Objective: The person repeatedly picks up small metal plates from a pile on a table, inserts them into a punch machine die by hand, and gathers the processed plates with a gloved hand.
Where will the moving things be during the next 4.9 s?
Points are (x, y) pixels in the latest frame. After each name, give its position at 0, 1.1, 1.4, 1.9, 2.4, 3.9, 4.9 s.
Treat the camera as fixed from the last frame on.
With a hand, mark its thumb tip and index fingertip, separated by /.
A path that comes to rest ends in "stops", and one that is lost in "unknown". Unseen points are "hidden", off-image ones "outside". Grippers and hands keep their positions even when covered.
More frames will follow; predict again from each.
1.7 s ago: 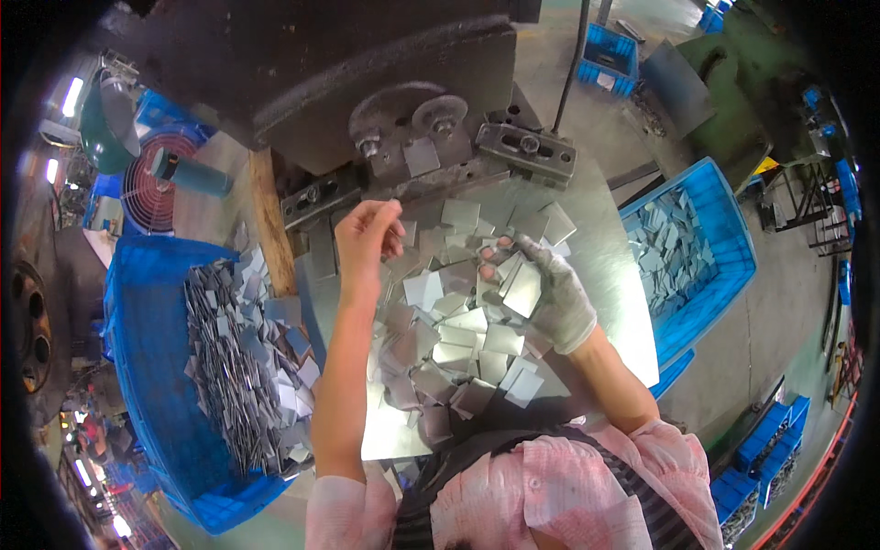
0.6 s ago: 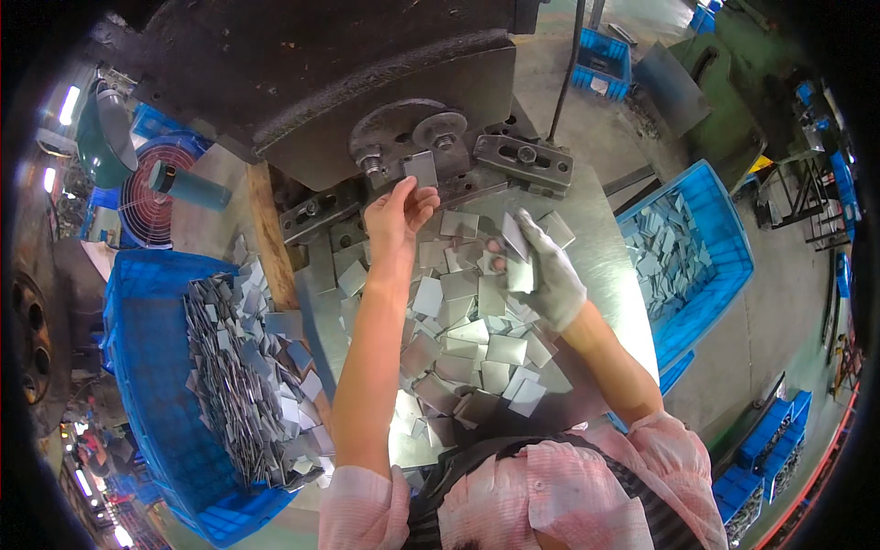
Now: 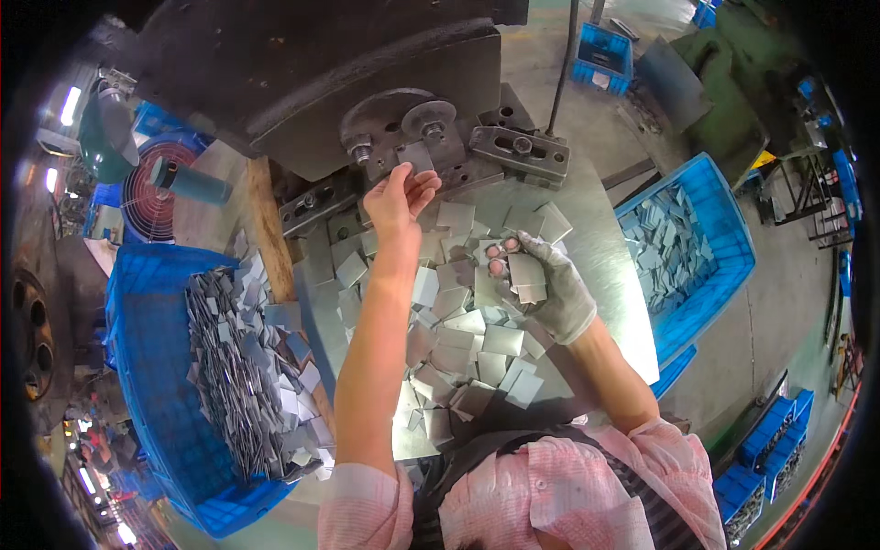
stack of small metal plates: (528, 280) (438, 200) (460, 239) (474, 265) (493, 269) (498, 336) (542, 272)
small square metal plate: (415, 159) (417, 162) (429, 191) (439, 214) (464, 225) (463, 310) (416, 161)
small square metal plate: hidden hidden hidden (393, 259) (407, 166) (417, 162) (534, 239)
left hand: (403, 161)/(412, 173) (433, 294)/(420, 268) (416, 267)/(409, 261) (371, 235)/(374, 241) (396, 182)/(402, 188) (434, 316)/(435, 307) (414, 169)/(420, 175)
right hand: (529, 237)/(519, 247) (426, 156)/(415, 166) (440, 196)/(436, 198) (455, 216)/(448, 223) (488, 212)/(468, 211) (479, 309)/(474, 309) (548, 221)/(527, 226)

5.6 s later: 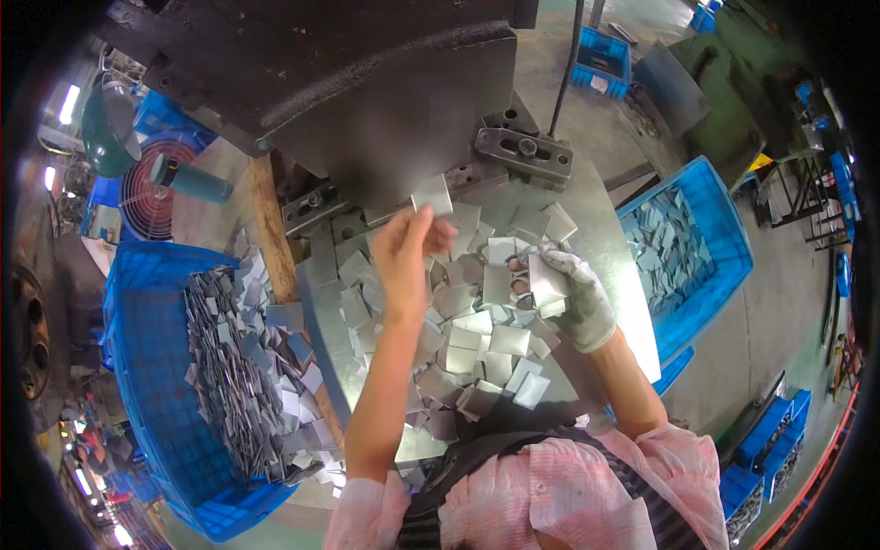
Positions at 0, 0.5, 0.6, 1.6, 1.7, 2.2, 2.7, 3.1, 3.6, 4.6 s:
stack of small metal plates: (547, 285) (515, 348) (509, 357) (515, 275) (514, 275) (510, 281) (512, 303) (504, 307) (563, 294) (523, 261)
small square metal plate: (432, 197) (400, 321) (392, 330) hidden hidden hidden hidden hidden hidden hidden
small square metal plate: hidden hidden hidden (429, 241) (430, 241) (405, 222) (419, 159) (420, 157) (419, 158) (514, 227)
left hand: (427, 209)/(436, 220) (392, 354)/(417, 359) (382, 361)/(409, 365) (422, 252)/(423, 224) (423, 250)/(419, 225) (393, 239)/(386, 233) (412, 170)/(399, 176) (413, 163)/(399, 172) (425, 244)/(417, 237) (414, 173)/(417, 179)
right hand: (554, 252)/(534, 248) (524, 315)/(502, 306) (516, 323)/(490, 313) (545, 223)/(498, 227) (497, 282)/(504, 221) (532, 228)/(486, 235) (503, 327)/(489, 259) (512, 267)/(483, 273) (584, 253)/(563, 255) (522, 213)/(506, 216)

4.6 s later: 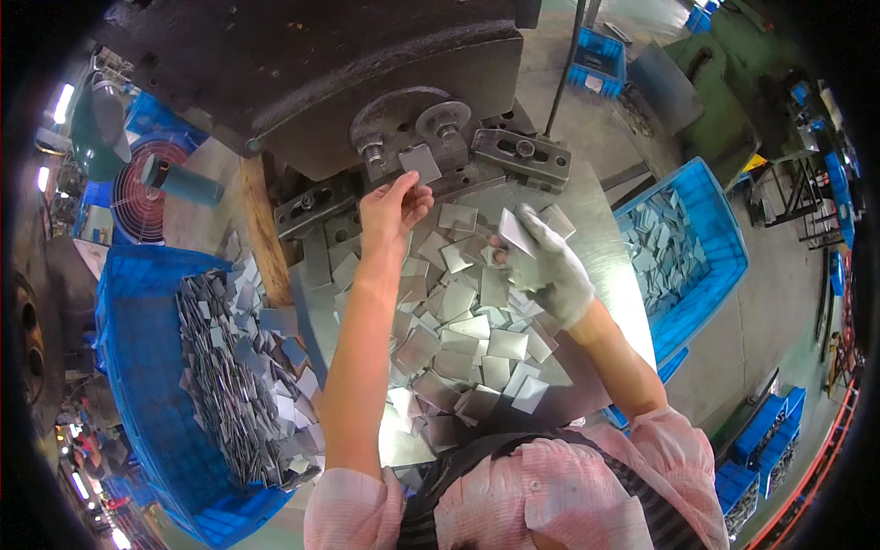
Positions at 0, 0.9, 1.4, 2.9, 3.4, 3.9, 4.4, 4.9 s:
stack of small metal plates: (525, 267) (524, 289) (462, 220) (526, 298) (466, 227) (579, 260) hidden hidden
small square metal plate: (419, 165) (424, 169) (438, 176) hidden hidden hidden hidden hidden
small square metal plate: hidden hidden (421, 276) (418, 164) (418, 164) (580, 224) hidden hidden
small square metal plate: hidden hidden hidden hidden hidden (376, 253) (419, 162) (421, 164)
left hand: (415, 176)/(418, 181) (394, 271)/(376, 261) (425, 293)/(412, 265) (364, 232)/(356, 228) (373, 259)/(358, 238) (377, 266)/(363, 262) (408, 174)/(415, 178) (394, 192)/(398, 196)
right hand: (525, 218)/(508, 221) (526, 243)/(518, 261) (447, 181)/(438, 182) (525, 257)/(520, 270) (456, 182)/(446, 195) (599, 212)/(571, 212) (694, 240)/(689, 236) (651, 204)/(631, 188)

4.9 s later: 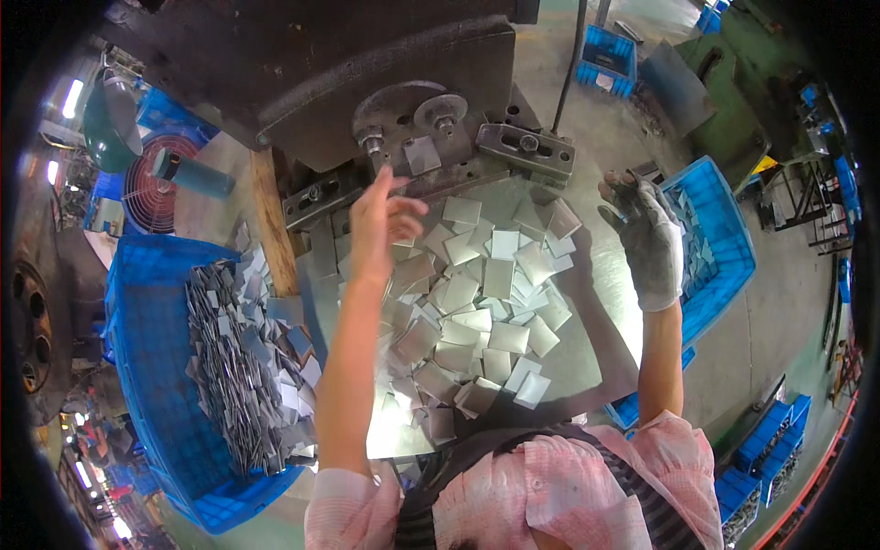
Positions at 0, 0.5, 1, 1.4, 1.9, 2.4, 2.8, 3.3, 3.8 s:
small square metal plate: (422, 155) (422, 155) (422, 155) (485, 189) (524, 270) (519, 298) (535, 296) (584, 269) (447, 198)
small square metal plate: hidden hidden (367, 241) (359, 242) (411, 176) (420, 155) (419, 160) (419, 160) (429, 159)
small square metal plate: hidden hidden hidden hidden hidden hidden (480, 285) (482, 281) (418, 251)
pile of small metal plates: (470, 309) (453, 317) (462, 318) stops
left hand: (393, 185)/(398, 190) (410, 311)/(366, 277) (377, 252)/(354, 239) (355, 261)/(337, 248) (400, 194)/(394, 192) (412, 165)/(415, 171) (397, 161)/(412, 179) (482, 306)/(485, 260) (410, 246)/(402, 250)
right hand: (650, 196)/(630, 181) (529, 261)/(545, 225) (456, 177)/(448, 179) (500, 192)/(493, 191) (535, 241)/(524, 239) (524, 266)/(511, 269) (548, 261)/(529, 262) (600, 242)/(580, 236) (443, 169)/(437, 167)

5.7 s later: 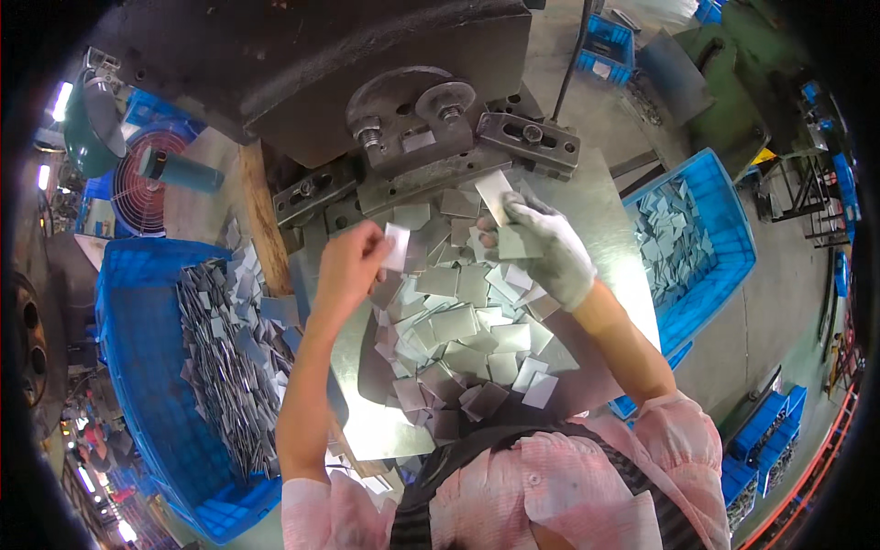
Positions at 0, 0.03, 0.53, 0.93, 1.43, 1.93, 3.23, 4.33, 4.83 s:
small square metal plate: (495, 195) (502, 203) (526, 286) (553, 281) (470, 207) (516, 260) hidden hidden hidden
small square metal plate: (395, 247) (395, 235) (420, 144) (420, 148) (420, 148) (509, 224) (459, 200) hidden hidden
small square metal plate: hidden hidden hidden (409, 258) (406, 264) (409, 183) (420, 148) (529, 289) (557, 275)
small square metal plate: hidden hidden hidden hidden hidden hidden (401, 240) (418, 148) (420, 153)
left hand: (394, 248)/(385, 249) (395, 241)/(388, 248) (410, 151)/(414, 157) (402, 221)/(389, 213) (401, 278)/(392, 247) (396, 191)/(396, 198) (390, 254)/(378, 235) (404, 153)/(392, 164) (425, 249)/(406, 234)
right hand: (511, 198)/(492, 196) (521, 205)/(500, 203) (526, 261)/(506, 248) (557, 241)/(542, 244) (461, 159)/(444, 174) (521, 210)/(497, 210) (454, 149)/(436, 164) (526, 259)/(512, 256) (564, 236)/(554, 244)

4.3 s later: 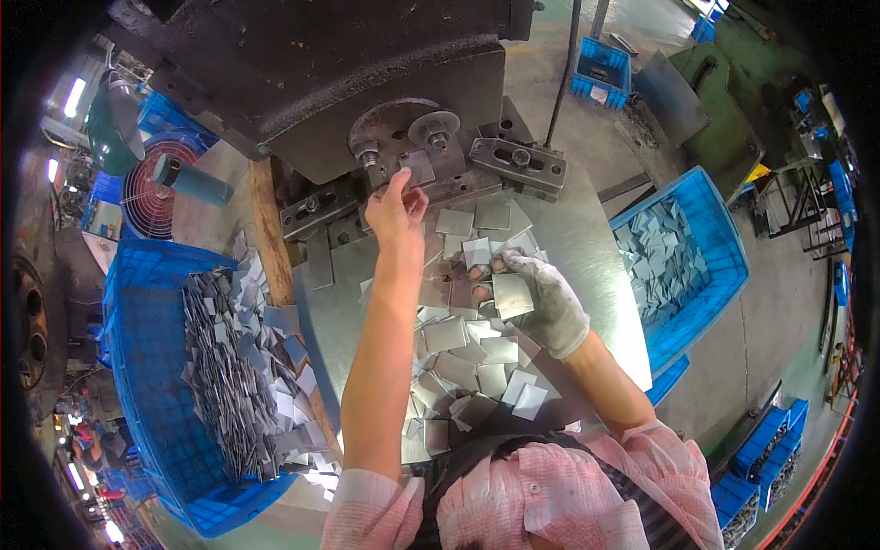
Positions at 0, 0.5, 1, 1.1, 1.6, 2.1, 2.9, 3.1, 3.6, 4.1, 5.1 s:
small square metal plate: (513, 296) (540, 283) (445, 205) (478, 228) hidden hidden hidden hidden hidden hidden hidden
small square metal plate: (417, 169) (418, 173) (426, 170) (461, 185) (532, 276) (590, 371) (517, 369) (521, 362) (508, 287) (495, 247) (523, 328)
small square metal plate: hidden (425, 243) (392, 221) (400, 191) (413, 162) (418, 165) (414, 171) (414, 171) (414, 171) (461, 200) (516, 304)
small square metal plate: hidden hidden hidden hidden hidden hidden hidden hidden (371, 270) (390, 260) (415, 165)
pile of small metal plates: (461, 327) (461, 327) (461, 327) (461, 327) (461, 327) (461, 327) (453, 321) (451, 303) (457, 314) stops
left hand: (404, 172)/(393, 182) (421, 263)/(404, 248) (378, 233)/(377, 241) (389, 203)/(389, 211) (405, 171)/(404, 177) (408, 172)/(406, 178) (449, 397)/(442, 350) (441, 369)/(436, 314) (373, 288)/(354, 280) (372, 259)/(366, 260) (405, 173)/(393, 184)
right hand: (511, 268)/(499, 266) (547, 247)/(537, 255) (437, 172)/(432, 172) (474, 188)/(462, 185) (533, 251)/(511, 250) (575, 346)/(564, 349) (499, 354)/(486, 346) (500, 347)/(488, 341) (491, 245)/(479, 252) (484, 209)/(472, 206) (518, 286)/(506, 283)

